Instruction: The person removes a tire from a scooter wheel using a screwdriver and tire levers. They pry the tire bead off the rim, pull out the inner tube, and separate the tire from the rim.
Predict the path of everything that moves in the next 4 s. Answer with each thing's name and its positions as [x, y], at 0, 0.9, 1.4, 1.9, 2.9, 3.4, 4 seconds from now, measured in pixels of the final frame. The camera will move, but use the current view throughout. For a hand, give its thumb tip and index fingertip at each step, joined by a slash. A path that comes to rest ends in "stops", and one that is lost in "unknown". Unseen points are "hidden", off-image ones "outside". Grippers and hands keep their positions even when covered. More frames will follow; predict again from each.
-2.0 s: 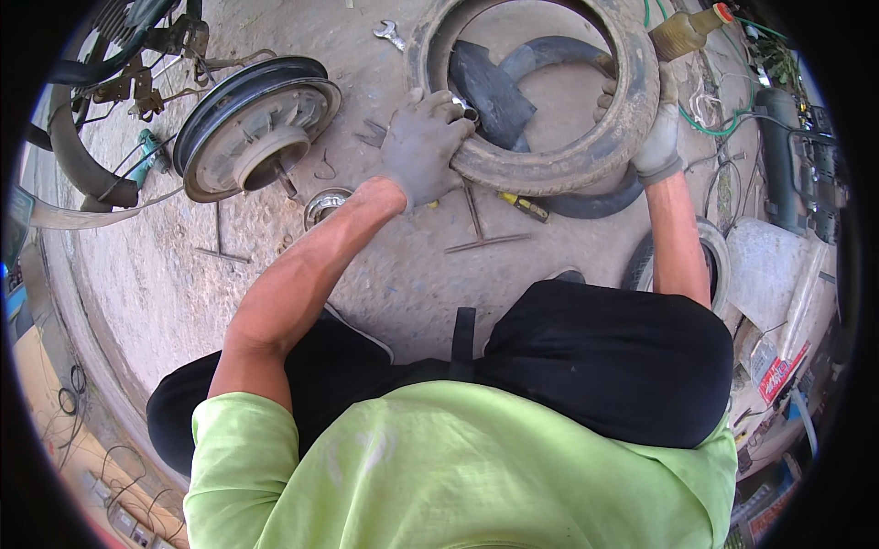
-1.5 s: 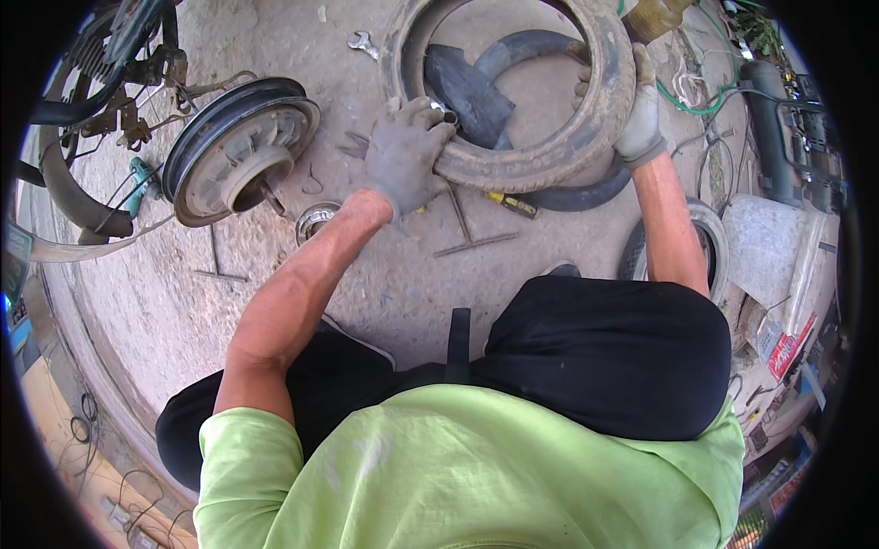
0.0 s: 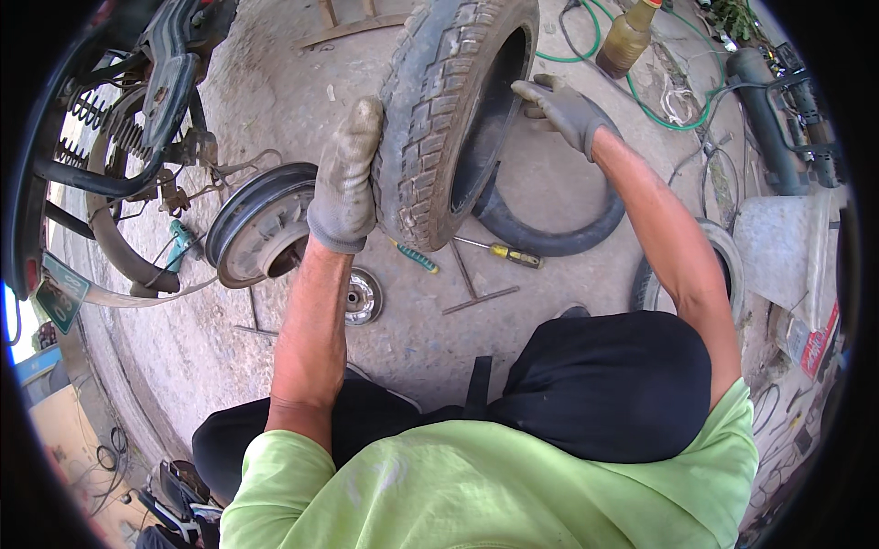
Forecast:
worn dusty scooter tire: [453, 117] [365, 169] [353, 195] [357, 214] [356, 198] [377, 176] [391, 172]
left hand: [352, 110]/[400, 96] [212, 123]/[292, 102] [361, 113]/[369, 114] [409, 144]/[418, 146] [393, 105]/[391, 104] [439, 140]/[429, 124] [482, 231]/[480, 213]
right hand: [512, 83]/[528, 86] [499, 171]/[510, 175] [476, 215]/[476, 232] [473, 254]/[466, 265] [465, 235]/[452, 247] [483, 223]/[471, 232] [498, 207]/[483, 221]

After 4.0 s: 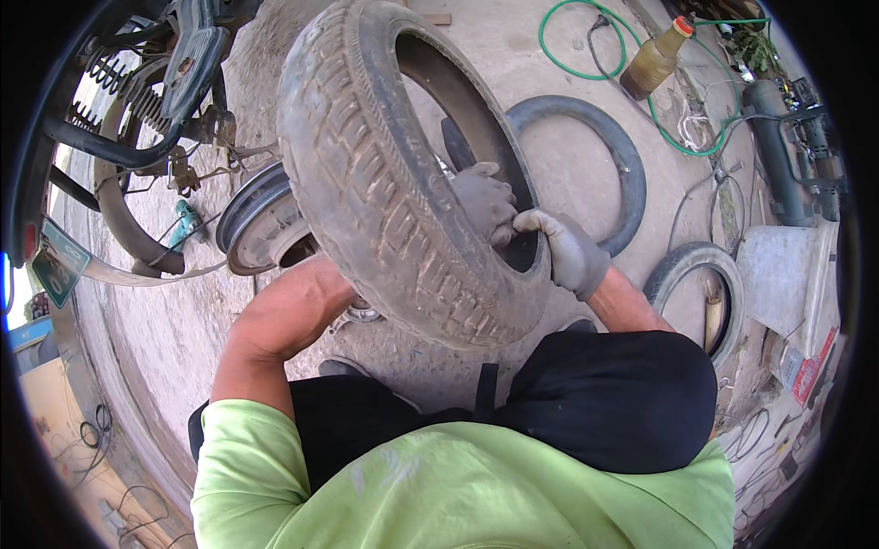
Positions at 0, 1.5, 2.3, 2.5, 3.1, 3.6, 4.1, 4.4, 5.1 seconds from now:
worn dusty scooter tire: [415, 172] [520, 102] [503, 110] [511, 106] [507, 117] [514, 116] [638, 46] [472, 95] [391, 218]
left hand: [500, 239]/[499, 220] [392, 109]/[385, 66] [531, 200]/[497, 201] [556, 140]/[594, 188] [477, 163]/[455, 153] [363, 38]/[364, 48] outside [285, 30]/[336, 27] [272, 217]/[293, 167]
right hand: [519, 216]/[503, 229] [647, 199]/[654, 117] [579, 162]/[602, 106] [584, 158]/[604, 107] [561, 176]/[589, 105] [583, 194]/[610, 130] unknown

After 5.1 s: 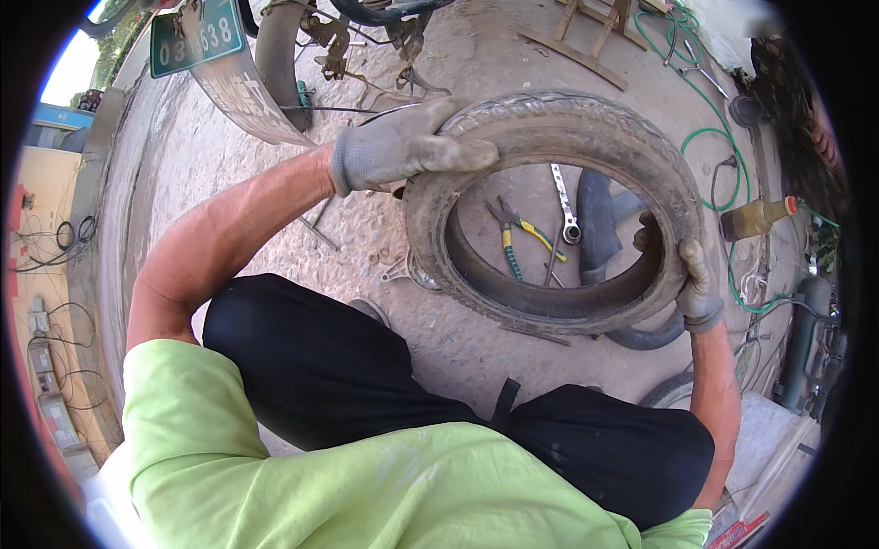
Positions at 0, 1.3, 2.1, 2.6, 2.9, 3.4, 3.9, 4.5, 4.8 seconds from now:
worn dusty scooter tire: [554, 213] [579, 205] [635, 242] [623, 250] [620, 249] [616, 250] [599, 190] [516, 123] [498, 129]
scooter wheel rim with hub motor: hidden [433, 153] [490, 131] [485, 126] [486, 114] [476, 105] [475, 103] [490, 111] [490, 111]
left hand: [489, 145]/[490, 120] [376, 192]/[360, 148] [473, 152]/[456, 119] [470, 128]/[460, 93] [485, 92]/[473, 66] [478, 55]/[461, 35] [449, 13]/[468, 35] [479, 49]/[483, 35] [456, 58]/[463, 48]
right hand: [686, 241]/[658, 201] [681, 166]/[660, 160] [719, 209]/[703, 206] [693, 235]/[687, 229] [672, 243]/[679, 235] [667, 248]/[676, 245] [670, 195]/[673, 180] [600, 113]/[609, 111] [576, 110]/[584, 105]

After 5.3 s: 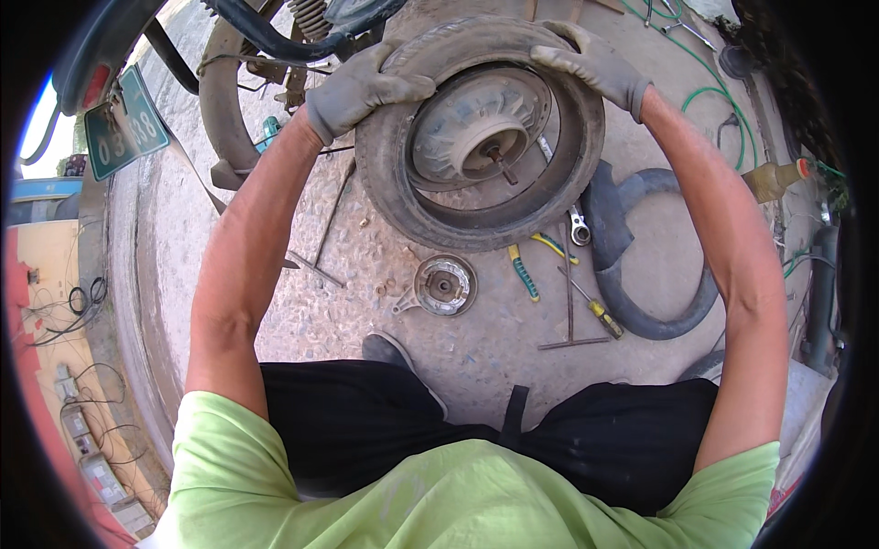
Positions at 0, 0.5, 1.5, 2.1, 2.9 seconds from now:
worn dusty scooter tire: [479, 133] [475, 133] [466, 119] [463, 120] [473, 125]
left hand: [428, 94]/[417, 43] [424, 81]/[390, 45] [343, 171]/[366, 147] [353, 181]/[357, 161] [359, 204]/[374, 184]
right hand: [532, 56]/[540, 26] [483, 55]/[475, 33] [488, 37]/[476, 18] [483, 38]/[470, 20] [517, 63]/[511, 21]

